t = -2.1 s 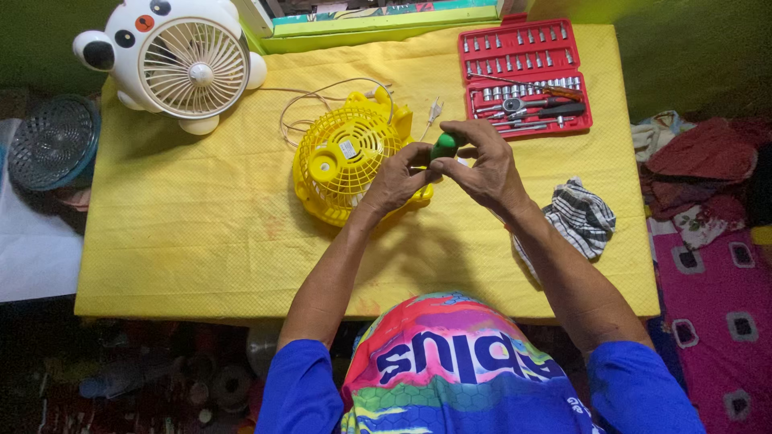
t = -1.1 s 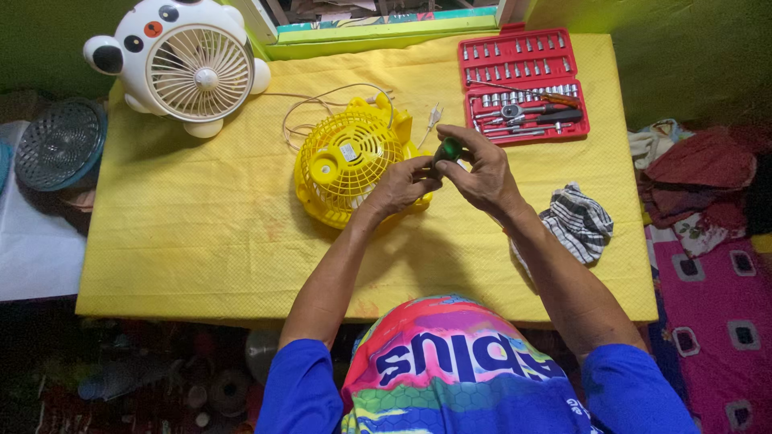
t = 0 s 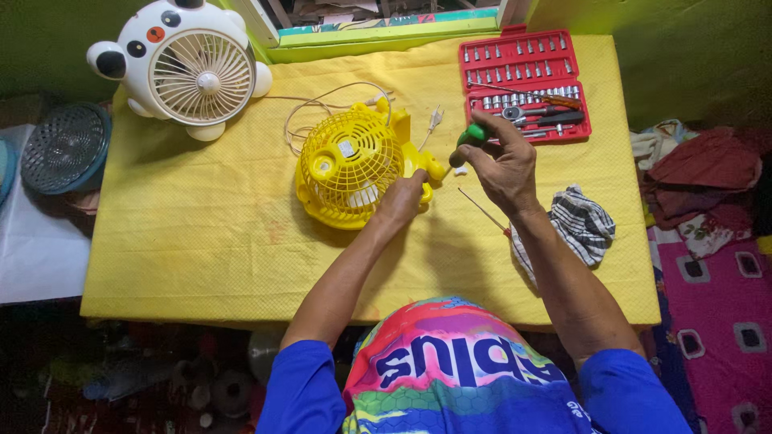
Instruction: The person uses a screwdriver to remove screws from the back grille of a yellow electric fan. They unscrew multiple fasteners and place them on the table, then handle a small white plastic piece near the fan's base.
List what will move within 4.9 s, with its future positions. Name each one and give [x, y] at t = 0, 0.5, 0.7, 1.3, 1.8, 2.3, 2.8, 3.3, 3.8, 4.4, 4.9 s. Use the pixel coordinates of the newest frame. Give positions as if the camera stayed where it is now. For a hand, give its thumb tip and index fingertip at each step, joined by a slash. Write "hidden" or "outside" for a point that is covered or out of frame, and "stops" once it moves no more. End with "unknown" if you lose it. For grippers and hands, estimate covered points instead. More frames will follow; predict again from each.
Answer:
yellow electric fan: [355, 166] [354, 161] [353, 161] [354, 159] [356, 157] [350, 159] [351, 160] [350, 162] [348, 162] [352, 159] [355, 150]
green and black handled screwdriver: [463, 152] [459, 154] [461, 156] [466, 150] [443, 151] [440, 152] [439, 153] [438, 154] [436, 161] [451, 116] [451, 101]
left hand: [421, 195]/[427, 178] [421, 194]/[423, 180] [415, 191]/[420, 179] [408, 195]/[413, 178] [426, 185]/[428, 160] [427, 176]/[430, 157] [427, 176]/[432, 158] [426, 176]/[428, 156] [437, 180]/[427, 162] [440, 133]/[448, 117] [446, 120]/[449, 101]
right hand: [463, 149]/[471, 115] [460, 154]/[468, 123] [461, 155]/[471, 124] [468, 150]/[477, 119] [443, 154]/[451, 122] [438, 157]/[444, 125] [435, 159]/[442, 126] [430, 163]/[438, 127] [424, 171]/[430, 130] [445, 126]/[454, 87] [445, 108]/[455, 71]

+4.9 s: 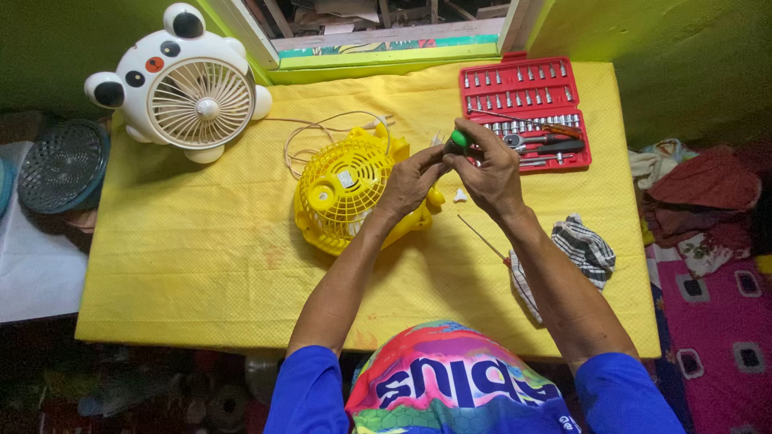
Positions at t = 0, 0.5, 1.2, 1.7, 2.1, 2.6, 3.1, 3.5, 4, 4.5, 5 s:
yellow electric fan: [355, 193] [356, 194] [349, 208] stops
green and black handled screwdriver: [452, 148] [450, 156] [435, 220] [434, 220] [433, 227] [437, 224] [436, 226] [438, 223] stops
left hand: [447, 165]/[450, 146] [405, 189]/[415, 168] [419, 229]/[425, 206] [431, 237]/[431, 216] [437, 238]/[431, 219] [440, 243]/[434, 221] [435, 249]/[444, 223] [446, 246]/[436, 220] stops
right hand: [446, 156]/[456, 122] [447, 160]/[452, 125] [428, 230]/[431, 193] [423, 235]/[425, 197] [425, 243]/[425, 207] [431, 240]/[435, 198] [430, 241]/[429, 213] [434, 235]/[443, 206] [435, 237]/[438, 207] [440, 232]/[446, 202] [441, 231]/[451, 199]

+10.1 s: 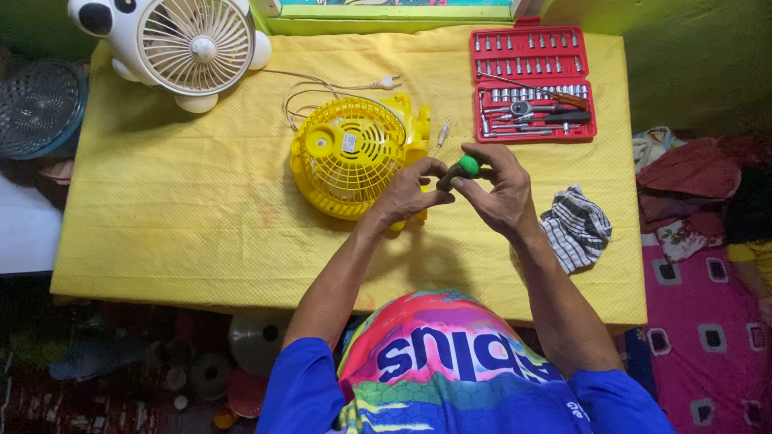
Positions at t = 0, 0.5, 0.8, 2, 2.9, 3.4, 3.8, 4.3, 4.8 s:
green and black handled screwdriver: [457, 172] [455, 172] [456, 173] [458, 171] [457, 172] [459, 169] [460, 170] [468, 167] [465, 159]
left hand: [450, 200]/[447, 175] [446, 197]/[450, 167] [451, 198]/[448, 175] [450, 196]/[444, 174] [451, 198]/[446, 176] [449, 199]/[445, 172] [424, 219]/[426, 174] [427, 222]/[424, 181] [427, 220]/[426, 181]
right hand: [460, 182]/[469, 148] [460, 182]/[466, 146] [457, 185]/[468, 148] [453, 187]/[468, 145] [452, 184]/[464, 143] [455, 179]/[466, 142] [457, 179]/[469, 141] [468, 173]/[482, 134] [464, 168]/[475, 131]

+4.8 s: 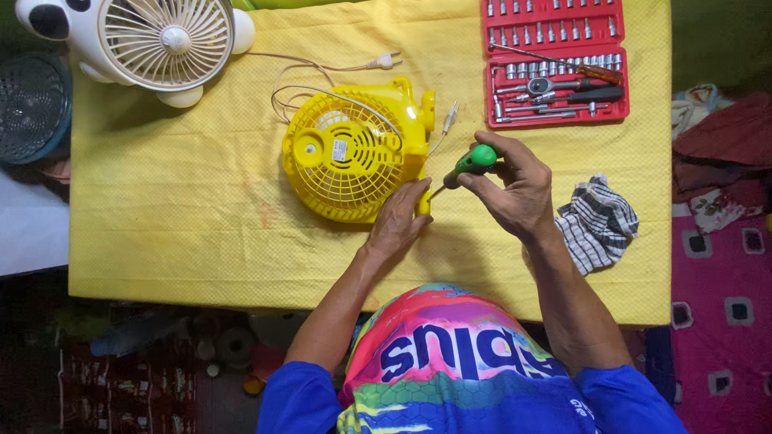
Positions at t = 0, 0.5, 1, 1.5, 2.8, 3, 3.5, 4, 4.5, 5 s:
green and black handled screwdriver: [466, 169] [458, 174] [456, 180] [446, 192] [441, 207] [443, 203] [438, 204] stops
right hand: [465, 178]/[477, 136] [456, 188]/[465, 145] [453, 193]/[463, 152] [438, 203]/[448, 172] [436, 219]/[426, 185] [438, 217]/[432, 177] [432, 223]/[428, 181] [426, 219]/[423, 176] [428, 209]/[427, 164] [430, 211]/[423, 176]

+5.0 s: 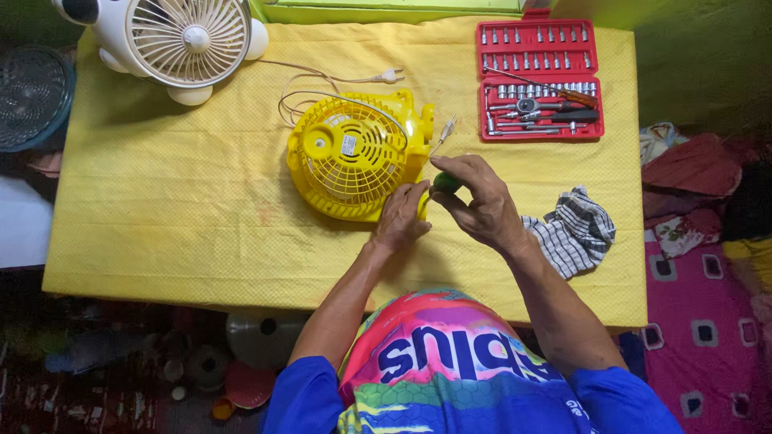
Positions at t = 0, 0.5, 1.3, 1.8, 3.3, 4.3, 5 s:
green and black handled screwdriver: [444, 183] [446, 187] [473, 169] [457, 157] [447, 159] stops
thin red-handled screwdriver: hidden hidden hidden hidden [474, 193] [487, 158] [459, 168]
left hand: [426, 227]/[424, 182] [426, 224]/[426, 182] [432, 225]/[429, 181] [429, 204]/[428, 180] [446, 195]/[453, 178] [417, 172]/[418, 167] [418, 188]/[421, 177]
right hand: [436, 197]/[434, 160] [443, 200]/[434, 167] [470, 166]/[488, 126] [448, 146]/[469, 115] [488, 193]/[482, 186] [509, 155]/[535, 138] [471, 156]/[487, 125]

